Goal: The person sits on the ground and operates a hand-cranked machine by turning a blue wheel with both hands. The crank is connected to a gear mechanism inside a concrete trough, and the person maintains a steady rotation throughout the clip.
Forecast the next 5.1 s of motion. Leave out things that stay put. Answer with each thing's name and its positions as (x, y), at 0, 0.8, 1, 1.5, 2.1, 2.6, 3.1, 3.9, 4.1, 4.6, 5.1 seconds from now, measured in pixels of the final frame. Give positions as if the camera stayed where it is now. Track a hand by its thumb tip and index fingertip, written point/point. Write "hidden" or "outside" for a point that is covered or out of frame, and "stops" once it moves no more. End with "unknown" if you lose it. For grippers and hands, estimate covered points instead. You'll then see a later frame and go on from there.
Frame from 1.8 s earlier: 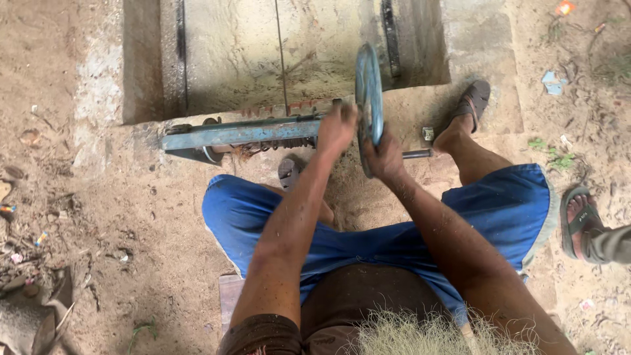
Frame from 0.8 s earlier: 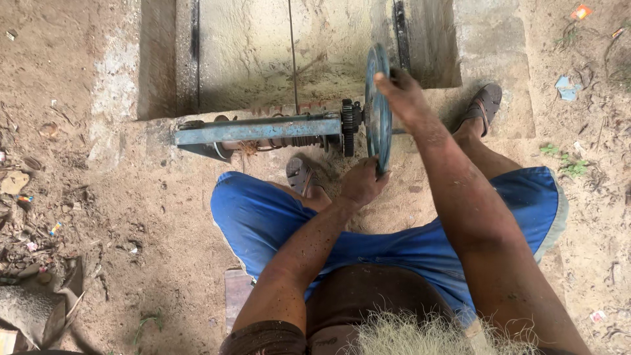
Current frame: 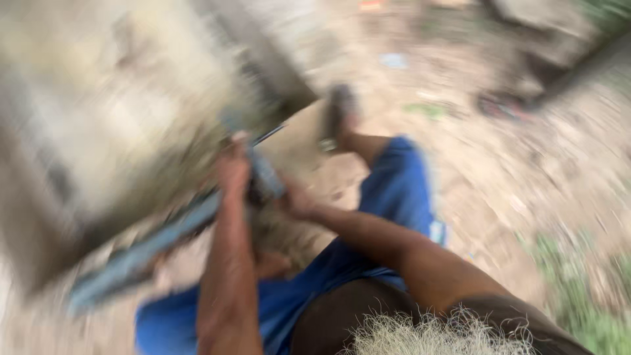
blue crank wheel: (254, 160) (253, 166) (250, 160) (247, 153) (251, 167) (245, 166) (246, 168) (242, 163) (237, 160) (243, 167) (249, 166)
left hand: (241, 138)/(240, 144) (268, 174)/(248, 173) (274, 180)/(253, 179) (250, 190)/(249, 180) (245, 134)/(236, 146) (269, 177)/(248, 172) (270, 203)/(261, 191) (263, 165)/(238, 166) (276, 186)/(256, 184) (285, 218)/(279, 208) (237, 135)/(224, 142)
right hand: (274, 198)/(273, 175) (232, 139)/(245, 124) (222, 146)/(235, 135) (243, 170)/(248, 151) (258, 192)/(262, 165) (247, 148)/(251, 134) (242, 184)/(260, 157) (291, 211)/(278, 202) (252, 158)/(249, 156) (236, 179)/(246, 180) (269, 218)/(268, 204)

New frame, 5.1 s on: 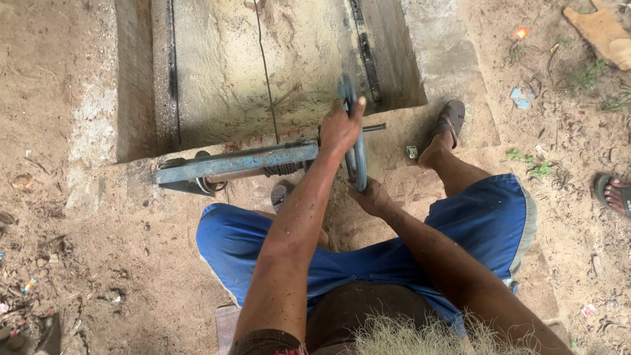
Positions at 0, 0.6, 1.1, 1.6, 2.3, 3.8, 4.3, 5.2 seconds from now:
left hand: (360, 101)/(342, 102) (365, 136)/(346, 126) (368, 172)/(350, 154) (361, 195)/(356, 187) (363, 119)/(349, 124) (360, 105)/(344, 110) (368, 142)/(353, 138) (349, 181)/(344, 177)
right hand: (346, 188)/(349, 176) (365, 125)/(360, 130) (339, 109)/(348, 107) (348, 148)/(357, 132) (359, 163)/(360, 161) (352, 193)/(365, 169) (361, 188)/(363, 182) (347, 149)/(350, 138)

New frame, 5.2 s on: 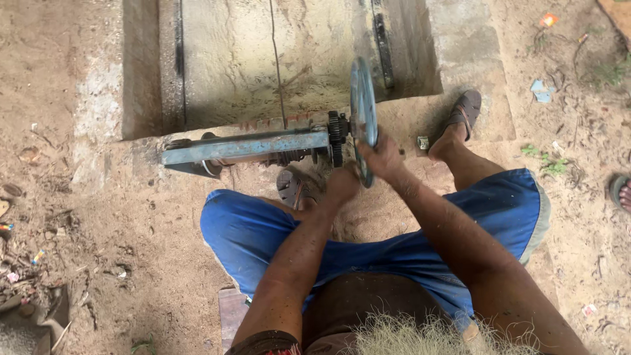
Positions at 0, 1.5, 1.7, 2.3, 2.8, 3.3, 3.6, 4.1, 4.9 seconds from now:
left hand: (360, 173)/(355, 169) (370, 169)/(369, 172) (350, 153)/(359, 153) (375, 96)/(363, 103) (380, 149)/(368, 140) (364, 176)/(367, 178) (347, 111)/(343, 105) (378, 105)/(364, 114) (365, 187)/(364, 164)
right hand: (360, 141)/(364, 130) (358, 112)/(366, 98) (360, 128)/(375, 102) (355, 183)/(362, 183) (395, 98)/(397, 83) (355, 134)/(363, 128) (352, 165)/(360, 141) (354, 185)/(357, 152) (356, 114)/(362, 105)

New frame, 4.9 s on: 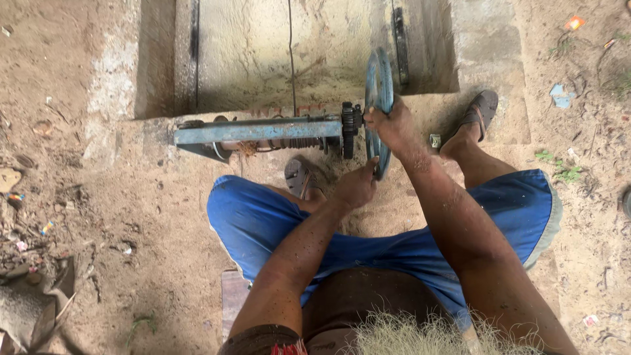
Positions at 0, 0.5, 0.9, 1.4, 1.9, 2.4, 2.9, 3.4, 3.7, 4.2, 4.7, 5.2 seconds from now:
left hand: (375, 182)/(375, 158) (370, 101)/(368, 101) (401, 86)/(384, 94) (396, 143)/(379, 134) (389, 175)/(381, 165) (369, 122)/(370, 123) (398, 84)/(378, 84) (399, 137)/(374, 112) (394, 160)/(372, 132) (376, 173)/(373, 164) (381, 80)/(367, 77) (397, 105)/(379, 102)
right hand: (371, 107)/(377, 98) (373, 148)/(376, 145) (368, 170)/(367, 165) (398, 115)/(395, 110) (373, 106)/(380, 110) (372, 145)/(382, 136) (372, 162)/(378, 141) (401, 164)/(398, 162) (398, 102)/(399, 99) (372, 128)/(376, 124) (367, 169)/(368, 159) (381, 172)/(376, 166)

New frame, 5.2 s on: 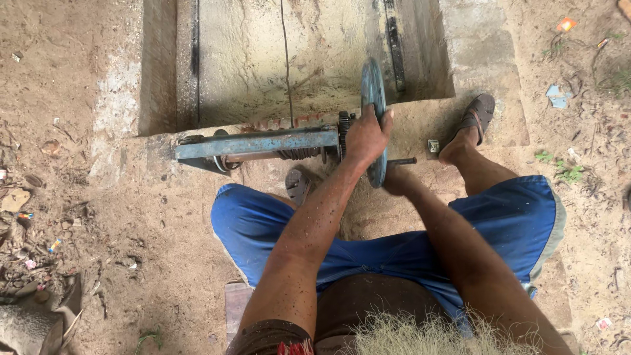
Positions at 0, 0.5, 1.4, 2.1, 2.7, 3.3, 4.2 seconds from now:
left hand: (389, 113)/(372, 110) (391, 159)/(375, 147) (355, 121)/(357, 119) (394, 117)/(375, 113) (392, 158)/(372, 142) (388, 184)/(381, 171) (390, 87)/(374, 96)
right hand: (378, 179)/(373, 173) (371, 75)/(382, 77) (369, 150)/(379, 141) (399, 142)/(382, 145) (371, 89)/(380, 88) (368, 136)/(376, 121) (378, 152)/(374, 142)

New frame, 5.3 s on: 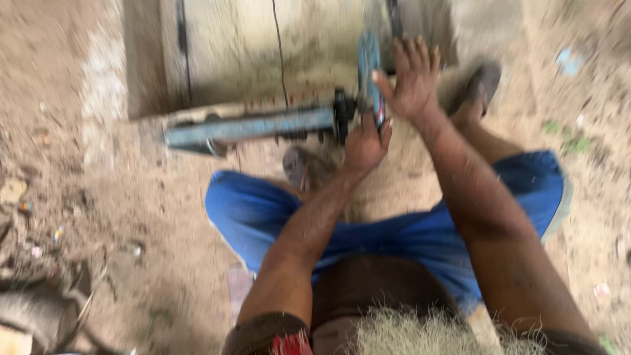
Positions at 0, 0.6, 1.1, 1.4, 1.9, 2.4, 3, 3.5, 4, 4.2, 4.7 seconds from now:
blue crank wheel: (372, 89) (365, 104) (368, 107) (368, 109) (368, 105) (368, 97) (367, 101) (368, 102) (369, 97) (369, 94) (367, 101)
left hand: (391, 125)/(374, 113) (352, 126)/(351, 119) (382, 61)/(357, 68) (383, 81)/(366, 86) (384, 103)/(374, 107) (387, 138)/(370, 123) (340, 117)/(340, 106) (383, 72)/(359, 74) (388, 110)/(364, 95) (388, 124)/(367, 105) (384, 166)/(369, 139)
right hand: (373, 74)/(397, 40) (367, 116)/(383, 102) (371, 128)/(387, 107) (369, 138)/(388, 116) (394, 132)/(396, 118) (363, 84)/(379, 79) (367, 136)/(375, 127) (361, 163)/(366, 165) (387, 140)/(386, 133) (395, 85)/(390, 90) (362, 114)/(367, 106)

